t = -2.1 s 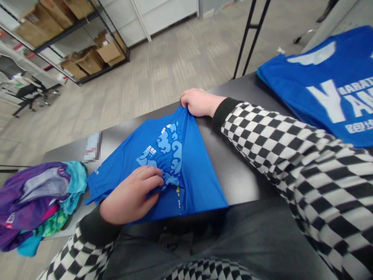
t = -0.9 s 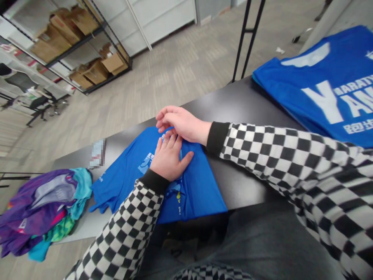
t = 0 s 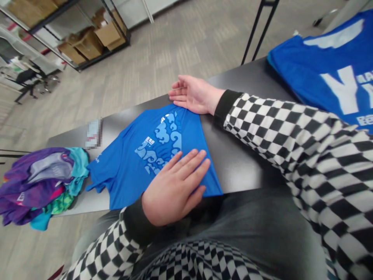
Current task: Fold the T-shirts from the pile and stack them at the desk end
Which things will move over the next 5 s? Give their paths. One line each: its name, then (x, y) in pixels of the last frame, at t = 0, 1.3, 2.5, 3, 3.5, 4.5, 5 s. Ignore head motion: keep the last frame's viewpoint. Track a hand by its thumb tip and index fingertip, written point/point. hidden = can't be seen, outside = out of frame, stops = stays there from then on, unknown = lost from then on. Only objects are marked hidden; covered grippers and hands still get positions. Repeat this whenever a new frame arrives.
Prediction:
left hand: (198, 184)/(205, 160) (176, 201)/(170, 210) (176, 207)/(177, 212) (179, 204)/(181, 213) (177, 213)/(179, 213) (178, 205)/(178, 213) (180, 212)/(177, 214)
right hand: (176, 73)/(176, 84) (171, 76)/(173, 87) (168, 78)/(172, 88) (169, 80)/(172, 88) (168, 83)/(174, 88) stops

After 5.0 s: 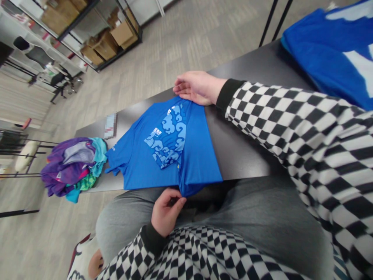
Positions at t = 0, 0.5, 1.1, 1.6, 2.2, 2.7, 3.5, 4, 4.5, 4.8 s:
left hand: (184, 196)/(181, 198) (190, 194)/(185, 192) (198, 187)/(198, 184) (219, 211)/(220, 200) (220, 193)/(221, 190) unknown
right hand: (173, 76)/(179, 82) (173, 77)/(178, 81) (177, 80)/(177, 86) (178, 82)/(176, 86) (177, 81)/(176, 86) (177, 82)/(177, 87) (171, 82)/(177, 84) (172, 99)/(169, 101) (171, 125)/(167, 109) (172, 125)/(167, 110)

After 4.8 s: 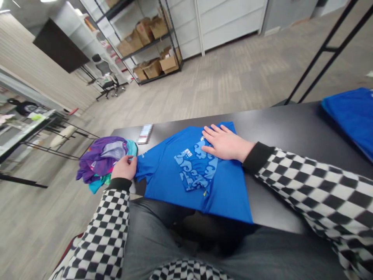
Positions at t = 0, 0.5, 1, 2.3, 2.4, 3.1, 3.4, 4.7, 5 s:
blue T-shirt with wave-patterned sleeve: (195, 171) (193, 172) (208, 178) (209, 179) (209, 179) (211, 174) (212, 174) stops
left hand: (137, 158)/(135, 158) (139, 156)/(137, 159) (201, 140)/(190, 144) (184, 139)/(182, 140) (184, 139)/(184, 138) (197, 198)/(201, 195) (198, 211)/(207, 207) (179, 142)/(178, 133) (198, 161)/(197, 144)
right hand: (202, 149)/(199, 134) (210, 126)/(204, 113) (212, 135)/(207, 126) (211, 136)/(208, 129) stops

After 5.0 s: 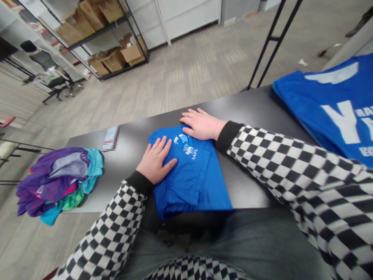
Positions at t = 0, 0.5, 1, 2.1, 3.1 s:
blue T-shirt with wave-patterned sleeve: (189, 171) (189, 171) (191, 162) (188, 161) (176, 180)
left hand: (174, 158)/(171, 140) (177, 154)/(172, 135) (183, 129)/(178, 115) (164, 140)/(169, 130) (170, 223)/(174, 222)
right hand: (183, 129)/(179, 123) (187, 129)/(187, 130) (196, 118)/(191, 112) (211, 148)/(204, 143) (169, 239)/(172, 223)

